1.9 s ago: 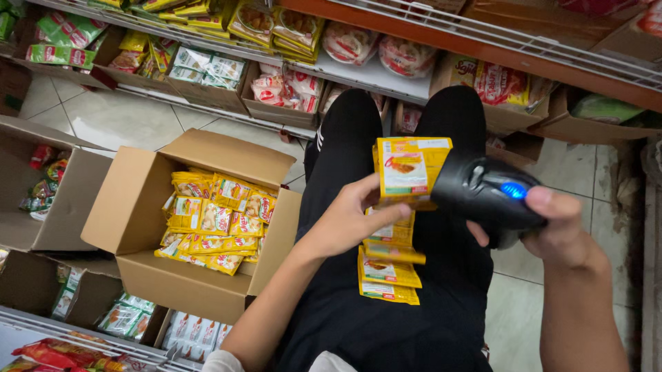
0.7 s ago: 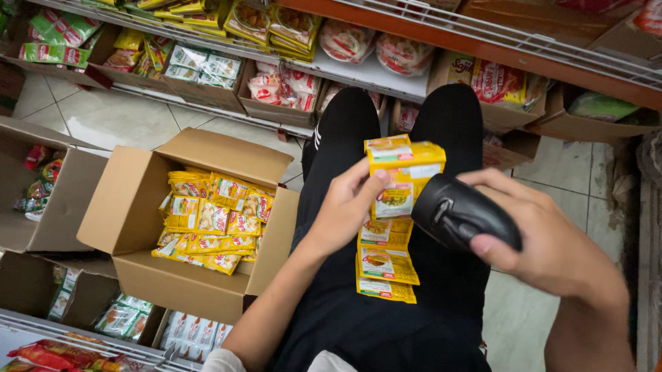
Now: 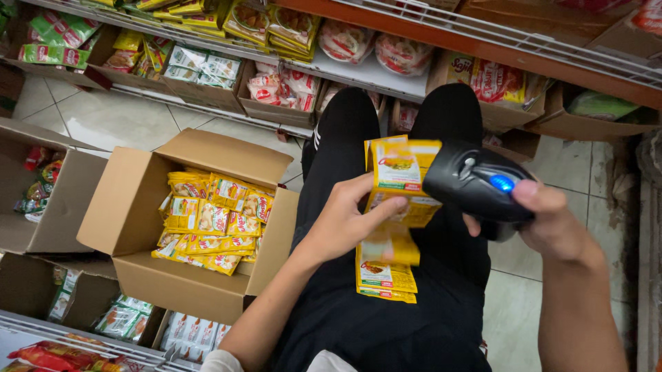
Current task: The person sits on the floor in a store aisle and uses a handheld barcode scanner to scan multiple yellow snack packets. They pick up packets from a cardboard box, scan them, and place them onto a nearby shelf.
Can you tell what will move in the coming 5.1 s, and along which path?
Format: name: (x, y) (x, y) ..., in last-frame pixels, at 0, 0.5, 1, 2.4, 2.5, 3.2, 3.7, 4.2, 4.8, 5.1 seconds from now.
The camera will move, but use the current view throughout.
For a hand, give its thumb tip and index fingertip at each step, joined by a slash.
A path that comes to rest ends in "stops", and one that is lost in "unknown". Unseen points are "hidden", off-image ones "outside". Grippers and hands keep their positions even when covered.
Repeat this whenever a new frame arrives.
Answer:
black handheld barcode scanner: (478, 184) (464, 229) (456, 228) (461, 229) (458, 232) (451, 225) (464, 158) (452, 200) (444, 208) (444, 212)
left hand: (401, 203)/(406, 186) (403, 204)/(407, 181) (399, 189)/(403, 170) (408, 200)/(408, 175) (409, 201)/(408, 174) (387, 169)/(399, 153) (400, 184)/(404, 163) (400, 178)/(404, 163) (402, 185)/(404, 164) (402, 186)/(403, 169)
right hand: (521, 188)/(462, 191) (466, 264)/(473, 229) (463, 266)/(462, 226) (455, 261)/(473, 229) (454, 266)/(470, 227) (479, 240)/(440, 220) (506, 149)/(448, 170) (444, 221)/(471, 204) (443, 239)/(454, 200) (445, 247)/(452, 210)

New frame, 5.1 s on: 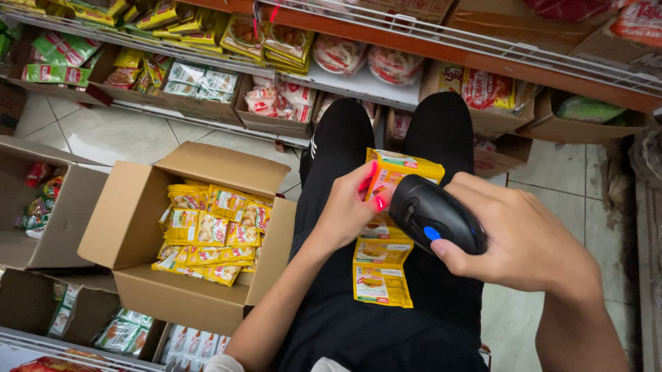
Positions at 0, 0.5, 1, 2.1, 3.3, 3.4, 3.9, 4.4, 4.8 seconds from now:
black handheld barcode scanner: (435, 215) (439, 220) (442, 219) (456, 173) (450, 220) (450, 220) (451, 220) (473, 190) (478, 178)
strip of yellow Masako packets: (385, 222) (383, 221) (382, 221) (395, 212) (391, 213) (391, 213) (389, 211) (397, 192) (394, 198)
left hand: (395, 190)/(396, 174) (398, 196)/(398, 176) (399, 194)/(398, 173) (393, 195)/(400, 175) (397, 193)/(396, 163) (397, 193)/(397, 162) (389, 185)/(396, 153) (403, 210)/(407, 173) (400, 195)/(404, 171)
right hand: (438, 249)/(444, 212) (438, 253)/(450, 215) (438, 249)/(453, 217) (486, 177)/(457, 193) (457, 256)/(463, 214) (457, 256)/(461, 214) (461, 242)/(444, 212) (514, 198)/(462, 194) (506, 194)/(478, 181)

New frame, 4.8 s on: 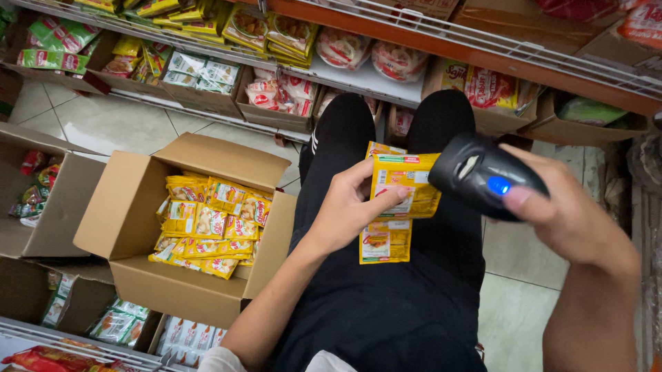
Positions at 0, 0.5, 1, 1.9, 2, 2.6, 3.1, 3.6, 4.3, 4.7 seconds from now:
black handheld barcode scanner: (484, 178) (460, 224) (460, 209) (468, 173) (467, 175) (449, 216) (449, 219) (452, 208) (465, 177) (471, 210)
strip of yellow Masako packets: (398, 196) (398, 194) (394, 194) (402, 193) (402, 184) (402, 173) (402, 173) (400, 166) (399, 183) (406, 177)
left hand: (404, 194)/(409, 169) (404, 193)/(407, 174) (398, 186)/(404, 161) (405, 192)/(409, 171) (403, 193)/(407, 173) (398, 186)/(397, 164) (399, 185)/(398, 162) (390, 185)/(392, 142) (396, 184)/(403, 163) (403, 192)/(403, 160)
right hand: (513, 194)/(484, 181) (462, 261)/(468, 221) (471, 246)/(465, 197) (503, 167)/(454, 182) (501, 176)/(460, 192) (448, 252)/(454, 217) (454, 259)/(456, 216) (481, 215)/(436, 198) (492, 188)/(463, 183) (473, 239)/(472, 209)

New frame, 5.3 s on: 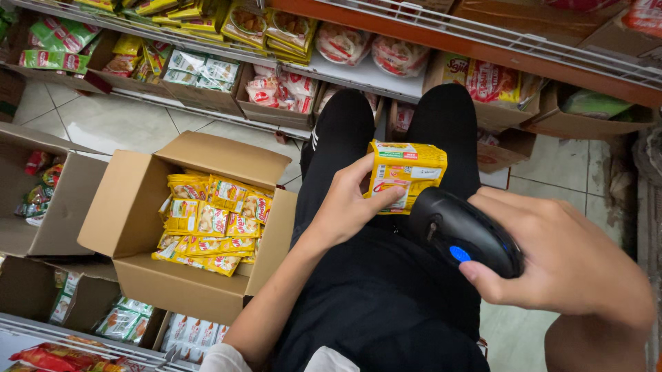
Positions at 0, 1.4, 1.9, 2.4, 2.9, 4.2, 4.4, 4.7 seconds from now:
black handheld barcode scanner: (464, 232) (444, 152) (495, 121) (524, 33) (505, 21) (582, 13) (576, 13) (586, 2)
strip of yellow Masako packets: (405, 176) (396, 117) (422, 115) (428, 70) (425, 78) (458, 53) (453, 53) (448, 57)
left hand: (403, 191)/(405, 162) (391, 118)/(392, 86) (367, 62)/(391, 71) (410, 142)/(404, 126) (405, 133)/(405, 122) (466, 37)/outside (464, 4)/outside outside
right hand: (463, 272)/(470, 228) (405, 167)/(407, 157) (470, 122)/(471, 115) (508, 21)/(505, 19) outside (529, 21)/outside (525, 18)/outside outside

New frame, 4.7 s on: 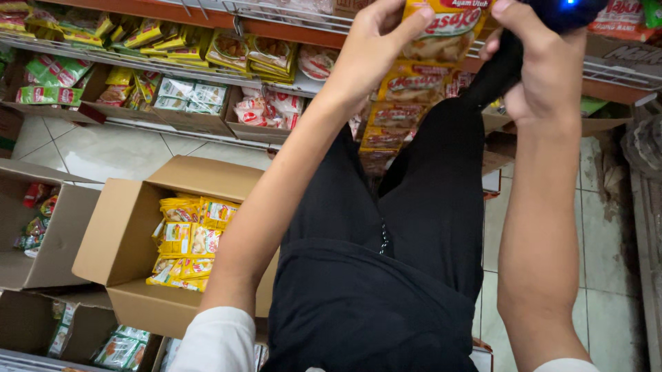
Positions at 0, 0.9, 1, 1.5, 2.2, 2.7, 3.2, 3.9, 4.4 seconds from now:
black handheld barcode scanner: (528, 26) (529, 22) (523, 24) (466, 84) (487, 84) (495, 65) (455, 76) (446, 86) (455, 76)
strip of yellow Masako packets: (419, 74) (425, 80) (426, 87) (407, 46) (416, 81) (432, 62) (398, 51) (408, 96) (404, 100)
left hand: (425, 17)/(434, 7) (424, 34)/(405, 5) (430, 62)/(423, 33) (399, 29)/(388, 15) (357, 71)/(343, 52) (407, 79)/(423, 61) (392, 54)/(376, 28) (402, 80)/(381, 49) (395, 77)/(362, 39)
right hand: (499, 13)/(507, 3) (475, 22)/(489, 12) (470, 32)/(483, 18) (436, 96)/(440, 79) (461, 106)/(451, 90) (459, 72)/(454, 61) (427, 79)/(430, 75) (433, 82)/(409, 63) (440, 81)/(417, 73)

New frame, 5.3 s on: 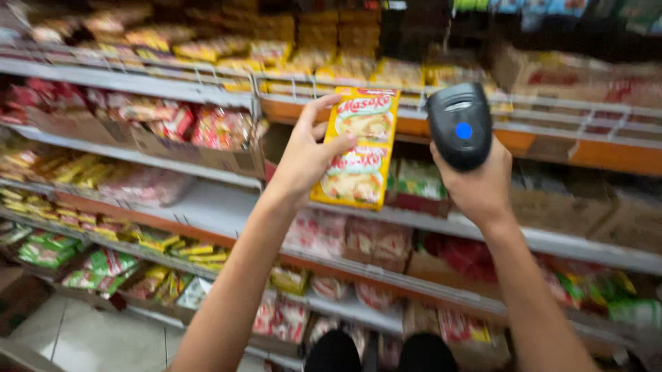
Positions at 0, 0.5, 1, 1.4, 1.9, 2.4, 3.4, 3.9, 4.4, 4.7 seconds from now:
black handheld barcode scanner: (459, 126) (388, 88) (389, 91) (391, 90) (370, 123) (238, 324) outside outside (285, 368) (326, 360)
strip of yellow Masako packets: (358, 147) (313, 45) (302, 54) (284, 41) (270, 48) hidden hidden hidden hidden hidden
left hand: (354, 140)/(339, 100) (306, 23)/(306, 23) (307, 48)/(289, 35) (290, 61)/(288, 51) (302, 101)/(297, 90) (232, 335)/(224, 329) outside outside outside (274, 367)/(259, 340)
right hand: (431, 150)/(445, 131) (396, 113)/(402, 86) (395, 114)/(404, 93) (395, 113)/(407, 94) (377, 152)/(383, 111) (229, 309)/(227, 330) (273, 370)/outside outside outside outside

